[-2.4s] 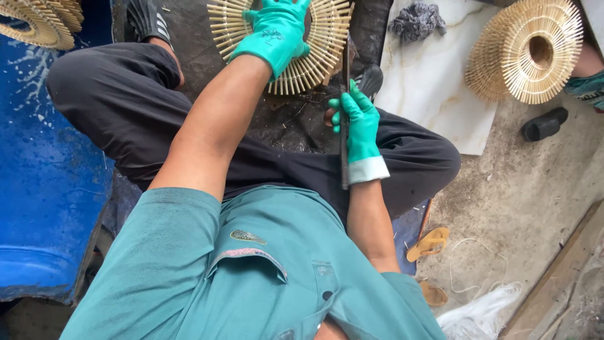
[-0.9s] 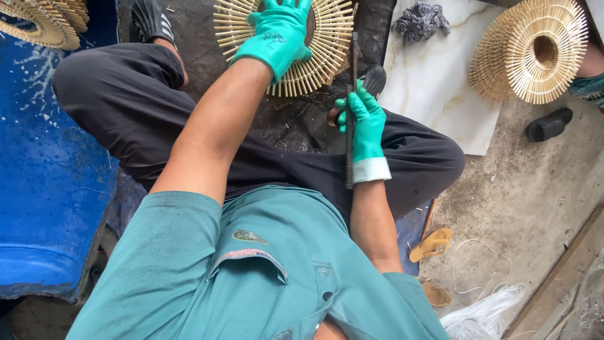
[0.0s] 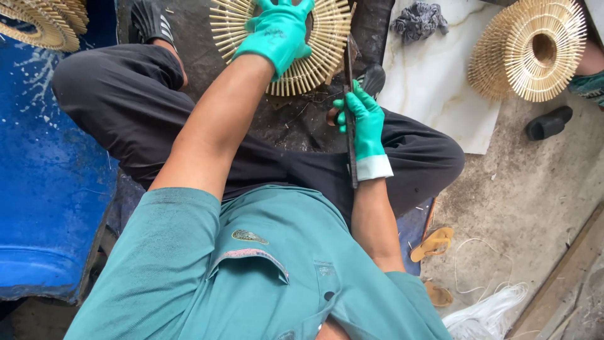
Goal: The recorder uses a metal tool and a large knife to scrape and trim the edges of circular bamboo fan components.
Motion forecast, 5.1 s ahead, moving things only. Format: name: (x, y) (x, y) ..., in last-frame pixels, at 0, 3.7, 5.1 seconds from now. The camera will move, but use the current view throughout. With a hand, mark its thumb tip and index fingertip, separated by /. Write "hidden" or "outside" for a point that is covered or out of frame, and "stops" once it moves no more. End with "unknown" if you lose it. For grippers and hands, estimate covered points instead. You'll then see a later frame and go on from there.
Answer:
long dark metal knife: (350, 113) (348, 112) (356, 101)
spoked bamboo ring: (280, 26) (279, 25) (294, 12)
left hand: (306, 55)/outside (304, 47)/outside (281, 45)/outside
right hand: (352, 93)/(353, 81) (352, 92)/(352, 79) (358, 84)/(359, 70)

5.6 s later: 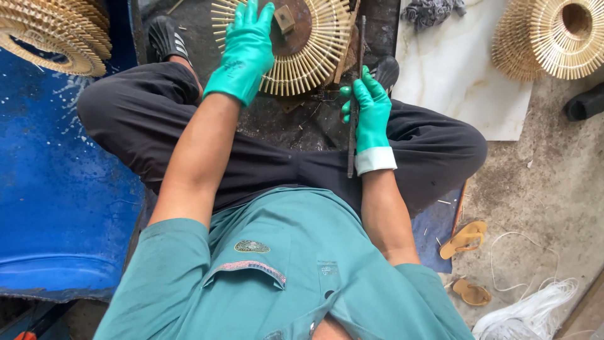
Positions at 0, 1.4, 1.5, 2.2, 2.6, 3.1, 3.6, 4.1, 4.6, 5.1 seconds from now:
long dark metal knife: (356, 97) outside outside outside outside (478, 5) (520, 21) (453, 71) (455, 108) (486, 194)
spoked bamboo ring: (280, 26) outside (454, 2) (455, 108) (476, 134) stops
spoked bamboo ring: (42, 45) (42, 45) (42, 45) (42, 45) (42, 45) (34, 26) (75, 51) outside (492, 107) outside
left hand: (257, 49)/(267, 2) (338, 3)/outside outside (441, 59)/(439, 45) unknown
right hand: (357, 82)/(360, 68) outside outside outside outside outside outside (484, 11)/(455, 14) (460, 77)/(453, 79) (543, 151)/(545, 116)

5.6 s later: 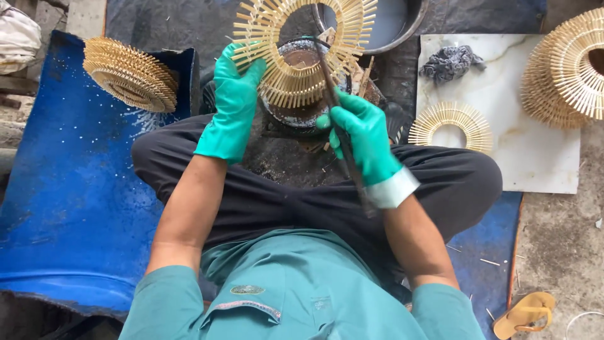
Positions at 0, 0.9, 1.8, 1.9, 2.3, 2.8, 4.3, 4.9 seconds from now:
spoked bamboo ring: (305, 34) (313, 34) (319, 30) (321, 30) (313, 35) (327, 31) (309, 40) (299, 37)
left hand: (264, 63)/(252, 45) (267, 65)/(259, 49) (276, 72)/(269, 54) (274, 70)/(264, 51) (268, 66)/(260, 50) (279, 67)/(274, 49) (264, 67)/(257, 53) (266, 77)/(257, 58)

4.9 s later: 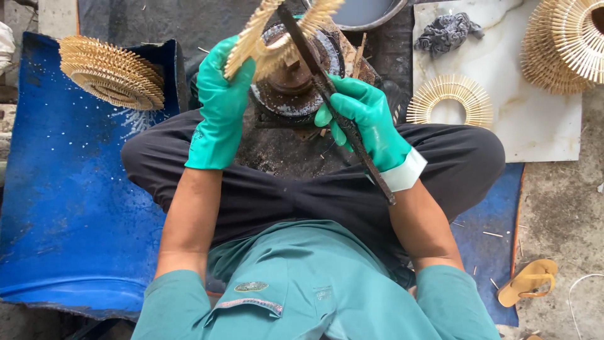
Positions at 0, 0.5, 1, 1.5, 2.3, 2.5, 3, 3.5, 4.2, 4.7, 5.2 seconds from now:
long dark metal knife: (337, 104) (340, 132) (331, 117) (332, 120) (332, 116) (334, 122) (333, 115) (336, 106) (335, 116) (334, 123) (334, 112)
spoked bamboo ring: (286, 14) (282, 18) (293, 26) (286, 21) (295, 13) (303, 14) (295, 10) (292, 11) (298, 18) (291, 24) (287, 20)
left hand: (254, 62)/(242, 40) (241, 54)/(232, 37) (256, 60)/(243, 40) (245, 50)/(235, 36) (253, 53)/(242, 36) (256, 52)/(245, 31) (253, 51)/(245, 35) (260, 59)/(250, 40) (256, 60)/(247, 42) (252, 62)/(243, 49) (259, 66)/(248, 47)
right hand: (334, 98)/(320, 79) (325, 105)/(313, 86) (323, 108)/(311, 89) (327, 107)/(316, 89) (324, 109)/(313, 91) (325, 111)/(313, 93) (328, 103)/(316, 87) (332, 101)/(319, 83) (328, 109)/(316, 91) (326, 113)/(314, 96) (330, 106)/(317, 92)

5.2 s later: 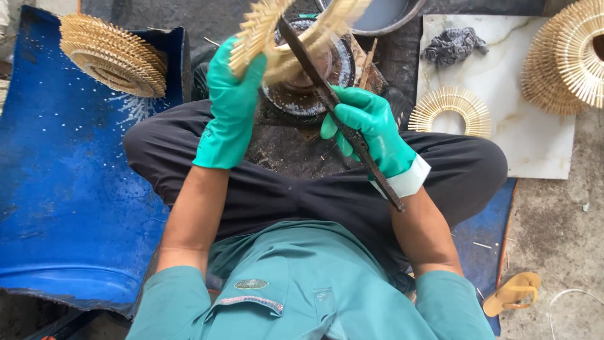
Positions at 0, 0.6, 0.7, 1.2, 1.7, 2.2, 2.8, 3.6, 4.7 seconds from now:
long dark metal knife: (341, 115) (339, 126) (366, 138) (376, 97) (370, 91) (363, 95) (357, 90) (380, 117) (363, 146)
spoked bamboo ring: (300, 11) (294, 26) (283, 19) (310, 72) (307, 79) (300, 79) stops
left hand: (265, 58)/(255, 36) (251, 58)/(243, 45) (245, 56)/(234, 43) (288, 123)/(296, 102) (267, 88)/(253, 73) (296, 92)/(283, 59) (309, 110)/(314, 62) (300, 105)/(295, 65) (297, 105)/(303, 69)
right hand: (338, 109)/(324, 92) (335, 120)/(322, 100) (352, 117)/(340, 97) (361, 81)/(361, 85) (352, 83)/(353, 84) (346, 84)/(348, 86) (339, 86)/(340, 89) (388, 97)/(389, 84) (368, 131)/(361, 124)

